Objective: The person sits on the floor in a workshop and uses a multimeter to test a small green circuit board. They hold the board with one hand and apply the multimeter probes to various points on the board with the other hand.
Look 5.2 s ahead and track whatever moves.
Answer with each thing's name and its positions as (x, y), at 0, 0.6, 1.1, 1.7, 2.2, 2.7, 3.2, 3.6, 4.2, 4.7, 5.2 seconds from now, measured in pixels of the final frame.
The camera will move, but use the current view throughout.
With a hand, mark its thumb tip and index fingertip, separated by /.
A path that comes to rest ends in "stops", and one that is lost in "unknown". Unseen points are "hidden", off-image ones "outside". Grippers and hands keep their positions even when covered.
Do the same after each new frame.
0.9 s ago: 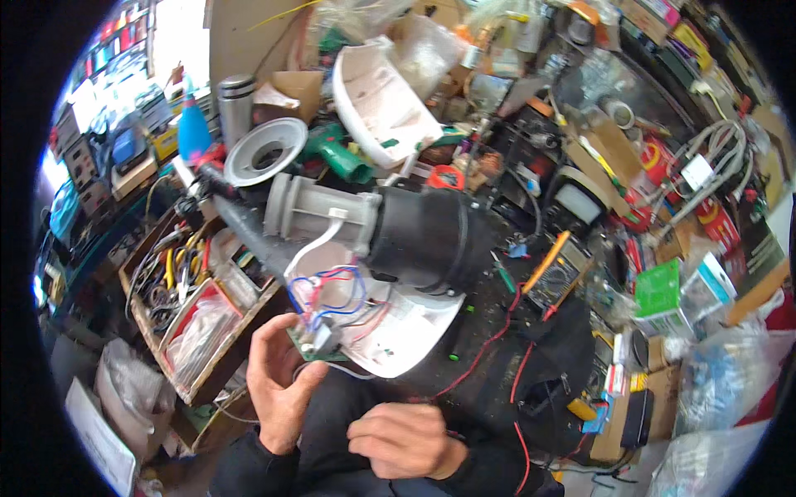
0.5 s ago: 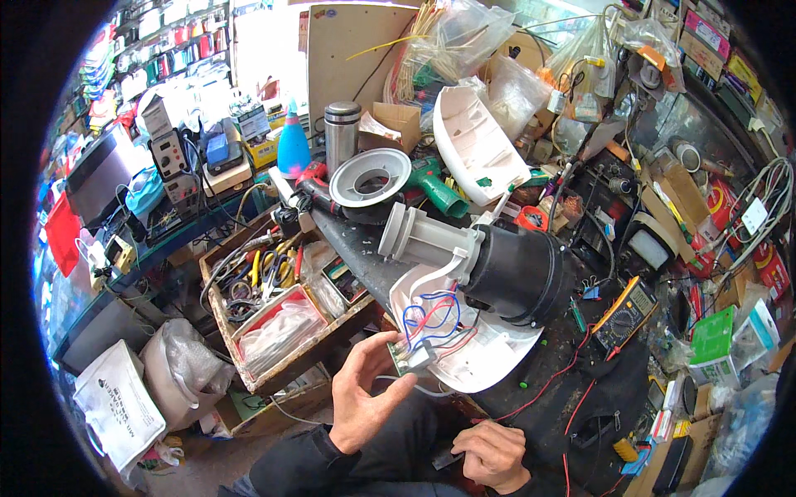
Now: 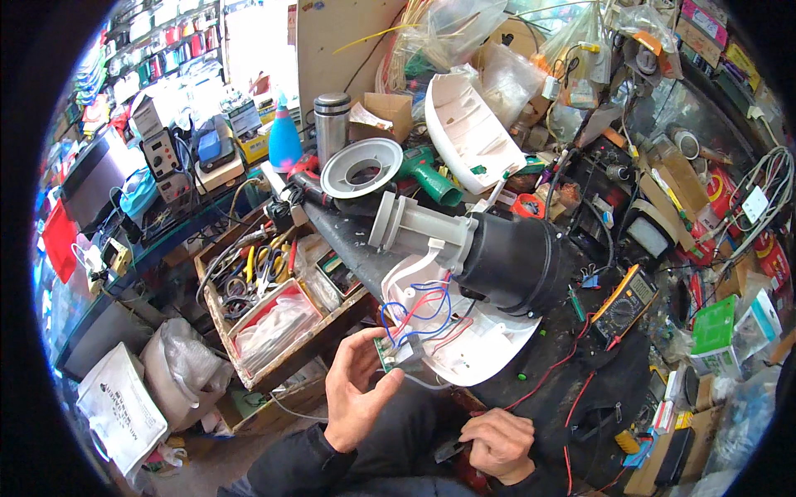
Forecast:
left hand: (404, 375)/(380, 331) (400, 371)/(377, 330) (398, 371)/(375, 329) (407, 391)/(379, 348) (407, 387)/(375, 342) (410, 372)/(382, 332) (404, 369)/(376, 327) (398, 366)/(374, 326) (397, 363)/(374, 330) (398, 362)/(377, 329) (362, 383)/(370, 381)
right hand: (480, 430)/(469, 435) (520, 409)/(509, 415) (537, 402)/(526, 408) (535, 403)/(524, 409) (534, 404)/(524, 409) (534, 403)/(524, 408) (528, 404)/(518, 408) (525, 404)/(514, 410) (526, 407)/(515, 411) (525, 408)/(516, 412) (521, 420)/(511, 423)

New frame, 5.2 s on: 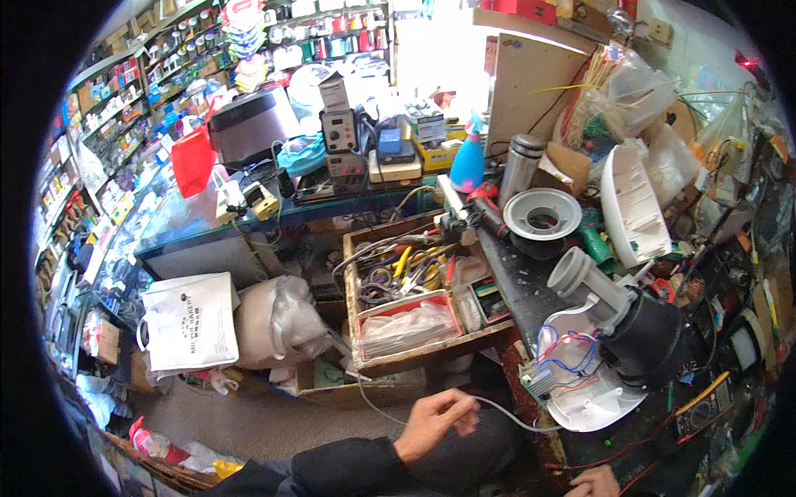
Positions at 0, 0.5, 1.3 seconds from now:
left hand: (471, 403)/(477, 403) (459, 431)/(466, 427) (473, 453)/(475, 453)
right hand: (586, 481)/(576, 481) outside unknown

